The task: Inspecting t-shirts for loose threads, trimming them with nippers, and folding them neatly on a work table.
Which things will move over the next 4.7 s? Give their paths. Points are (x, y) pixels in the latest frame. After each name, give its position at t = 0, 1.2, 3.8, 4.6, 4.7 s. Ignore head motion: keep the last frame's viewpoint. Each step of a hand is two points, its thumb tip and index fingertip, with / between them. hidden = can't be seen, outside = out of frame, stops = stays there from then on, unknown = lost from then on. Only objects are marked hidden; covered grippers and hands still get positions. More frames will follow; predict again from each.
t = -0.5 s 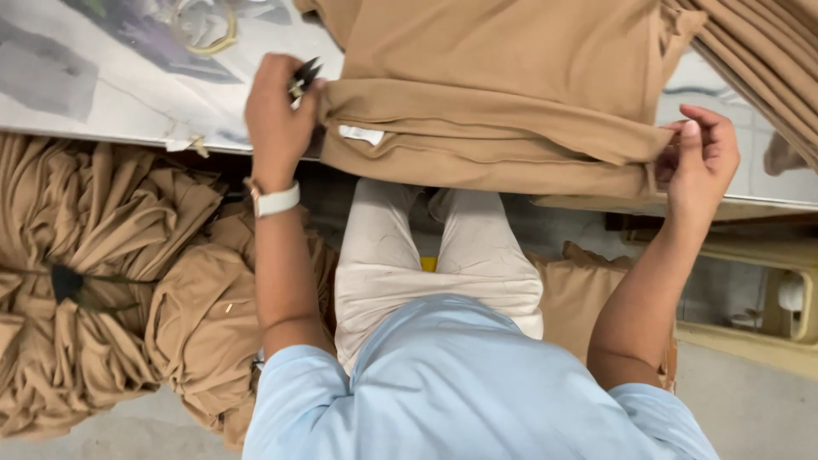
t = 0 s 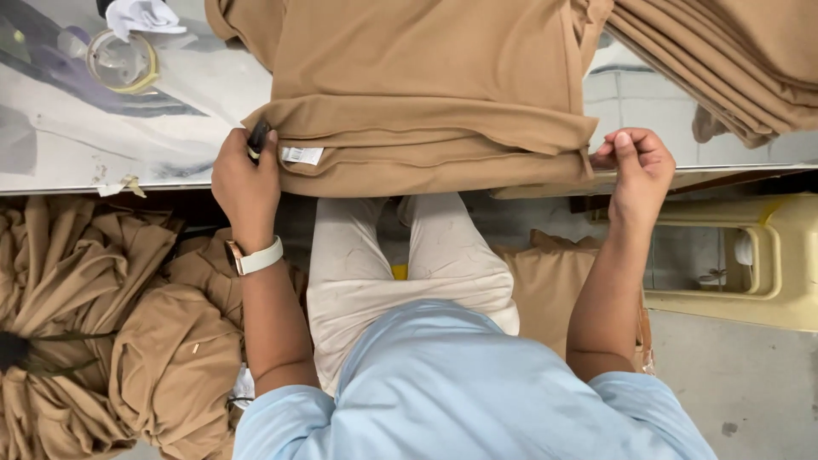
tan t-shirt: (428, 79) (427, 67) (509, 35) outside outside
black thread nippers: (257, 138) (216, 130) (199, 140) stops
left hand: (269, 135)/(256, 150) (234, 134)/(232, 126) outside/(224, 9) outside (238, 110)/(238, 133)
right hand: (620, 132)/(612, 140) (613, 106)/(595, 97) unknown

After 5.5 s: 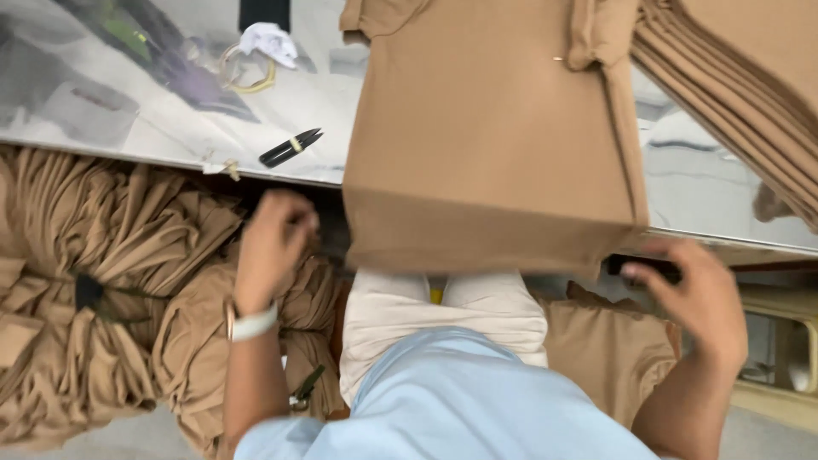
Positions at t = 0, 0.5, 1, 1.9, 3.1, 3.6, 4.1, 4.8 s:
tan t-shirt: (492, 128) (501, 113) (507, 95) (514, 118) (519, 110) stops
small white cloth: (268, 43) (281, 35) (499, 169) (469, 43) (469, 45) (474, 47) (474, 41) (501, 56)
left hand: (308, 222)/(309, 213) (262, 24)/(264, 20) (484, 172)/(490, 167) (452, 38)/(437, 44) (464, 45)/(457, 43) (470, 41)/(468, 42) (483, 46)/(469, 54) (521, 36)/(494, 40)
right hand: (629, 270)/(643, 252) (692, 19)/(702, 11) (505, 183)/(499, 150) (724, 64)/(741, 57) (681, 47)/(746, 39) unknown

